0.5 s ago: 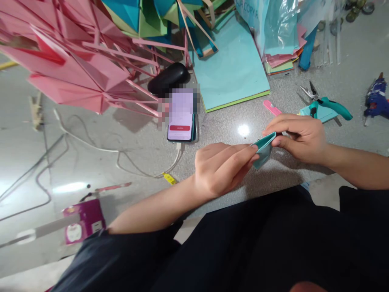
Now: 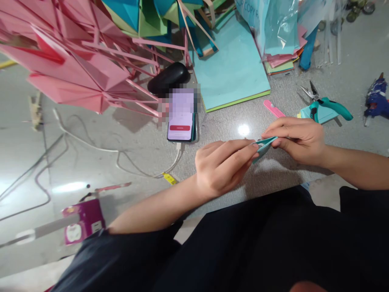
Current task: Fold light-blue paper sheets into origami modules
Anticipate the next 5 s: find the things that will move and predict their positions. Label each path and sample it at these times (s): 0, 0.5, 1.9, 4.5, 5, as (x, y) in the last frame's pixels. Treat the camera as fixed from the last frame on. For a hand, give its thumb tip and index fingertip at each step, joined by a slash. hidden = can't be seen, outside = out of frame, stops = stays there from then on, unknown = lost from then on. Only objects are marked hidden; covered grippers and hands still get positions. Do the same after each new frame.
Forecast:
light-blue paper sheet: (263, 146) (261, 148) (258, 142) (257, 144) (258, 140)
left hand: (254, 155)/(257, 151) (259, 154)/(251, 140) (247, 147)/(251, 138) unknown
right hand: (268, 145)/(257, 146) (270, 136)/(262, 141) (264, 134)/(263, 133) (267, 140)/(263, 142) (270, 141)/(266, 141)

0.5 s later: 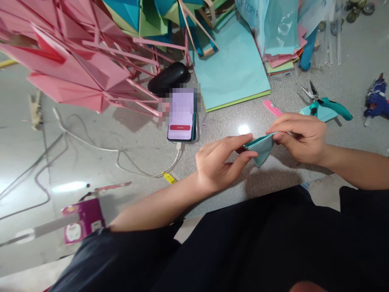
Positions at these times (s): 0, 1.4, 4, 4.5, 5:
light-blue paper sheet: (261, 148) (258, 142) (257, 144) (258, 140) (234, 125)
left hand: (259, 153)/(251, 140) (247, 147)/(251, 137) unknown
right hand: (270, 136)/(262, 141) (264, 133)/(263, 133) (267, 140)/(263, 142) (269, 141)/(266, 141) (240, 128)/(243, 129)

